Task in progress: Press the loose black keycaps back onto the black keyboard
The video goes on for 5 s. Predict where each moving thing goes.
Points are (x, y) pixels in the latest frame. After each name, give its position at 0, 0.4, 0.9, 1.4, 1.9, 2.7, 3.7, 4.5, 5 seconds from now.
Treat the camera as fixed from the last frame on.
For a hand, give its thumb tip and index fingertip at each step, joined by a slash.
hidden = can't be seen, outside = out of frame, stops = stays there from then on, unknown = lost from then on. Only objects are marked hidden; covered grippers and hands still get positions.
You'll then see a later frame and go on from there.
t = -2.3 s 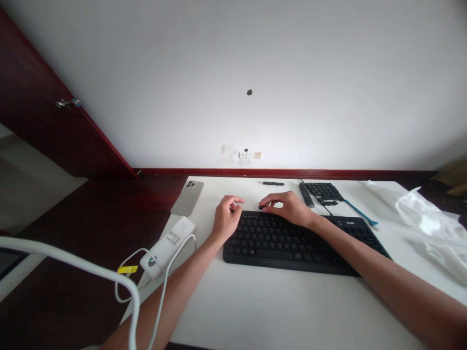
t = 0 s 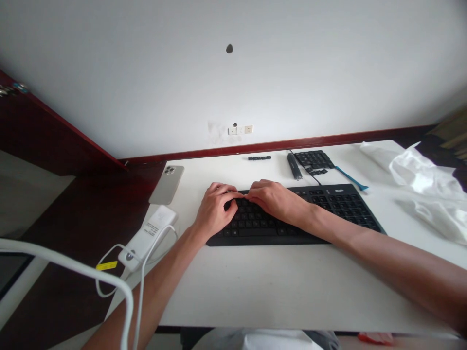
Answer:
black keycap: (245, 196) (246, 198) (252, 188) (248, 194) (249, 193) (249, 196) (250, 197) hidden hidden
left hand: (234, 199)/(246, 198) (237, 201)/(245, 199) (240, 204)/(249, 198) (238, 200)/(247, 198) (237, 200)/(247, 197) (236, 200)/(246, 197) (238, 206)/(251, 196) (264, 224)/(255, 198) (265, 235)/(253, 203)
right hand: (252, 197)/(247, 205) (253, 198)/(248, 199) (256, 189)/(251, 186) (253, 194)/(251, 194) (258, 193)/(250, 194) (257, 197)/(251, 200) (259, 199)/(258, 208) (260, 186)/(254, 187) (258, 188)/(253, 190)

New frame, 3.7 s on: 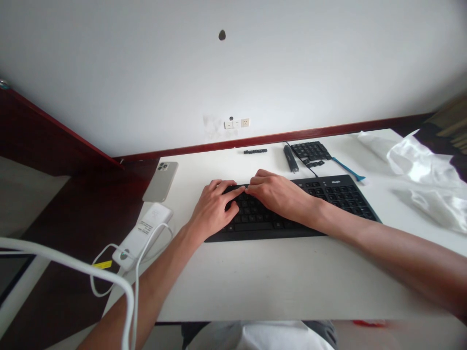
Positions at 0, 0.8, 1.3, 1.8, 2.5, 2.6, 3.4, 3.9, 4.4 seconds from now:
left hand: (233, 200)/(246, 190) (260, 217)/(251, 192) (261, 228)/(249, 197) (245, 238)/(236, 211) (244, 237)/(237, 212) (244, 237)/(238, 213) (243, 237)/(237, 213) (244, 234)/(239, 213) (238, 224)/(237, 212)
right hand: (255, 193)/(254, 201) (256, 179)/(250, 180) (253, 182)/(249, 183) stops

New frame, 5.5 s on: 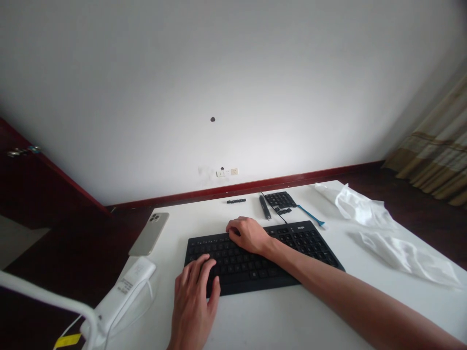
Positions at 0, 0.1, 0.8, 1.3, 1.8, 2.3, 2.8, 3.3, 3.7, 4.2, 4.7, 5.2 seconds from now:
black keycap: (229, 202) (229, 202) (229, 202) (229, 202) (229, 202) (229, 202) (229, 202) (229, 202) (229, 202) (224, 204) (240, 218) (238, 218)
black keycap: (233, 201) (233, 201) (233, 201) (233, 201) (233, 201) (233, 201) (233, 201) (233, 201) (233, 201) (227, 203) (244, 217) hidden
left hand: (213, 278)/(216, 266) (213, 278)/(216, 263) (214, 280)/(216, 262) (214, 281)/(217, 266) (213, 279)/(215, 264) (212, 281)/(215, 263) (204, 249)/(207, 243) (190, 213)/(193, 216) (193, 213)/(195, 216) stops
right hand: (232, 233)/(228, 235) (232, 233)/(228, 235) (232, 233)/(228, 236) (232, 233)/(227, 236) (231, 232)/(226, 233) (247, 266)/(236, 264) (244, 262)/(239, 264) (238, 229)/(230, 220) (233, 207)/(227, 198) (227, 206)/(225, 204) (243, 220)/(241, 218) (240, 216)/(239, 216)

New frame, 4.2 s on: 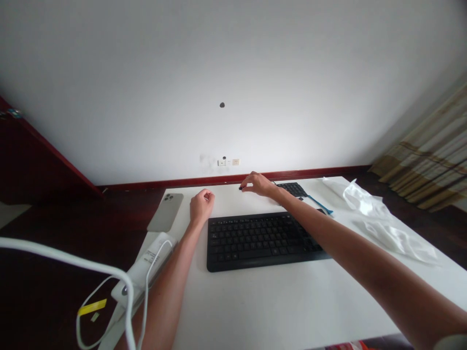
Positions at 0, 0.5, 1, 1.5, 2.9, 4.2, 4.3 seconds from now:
black keycap: (241, 189) (257, 202) (256, 201) (256, 202) (253, 218) stops
black keycap: (244, 188) (261, 201) hidden hidden (264, 203) stops
right hand: (243, 190)/(241, 189) (260, 204)/(258, 202) (259, 200)/(256, 200) (258, 202)/(256, 202) (256, 219)/(252, 219) stops

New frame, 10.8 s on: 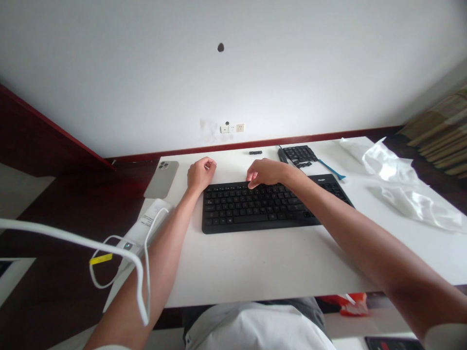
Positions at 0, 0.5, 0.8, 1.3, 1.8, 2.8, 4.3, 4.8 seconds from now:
black keycap: hidden hidden (266, 169) (266, 170) (262, 169) (262, 170) (257, 173) (256, 172)
right hand: (250, 188)/(248, 184) (252, 187)/(250, 183) (268, 166)/(264, 164) (268, 171)/(264, 171) (265, 168)/(262, 168) (264, 167)/(260, 167) (258, 171)/(256, 173) (261, 171)/(255, 172)

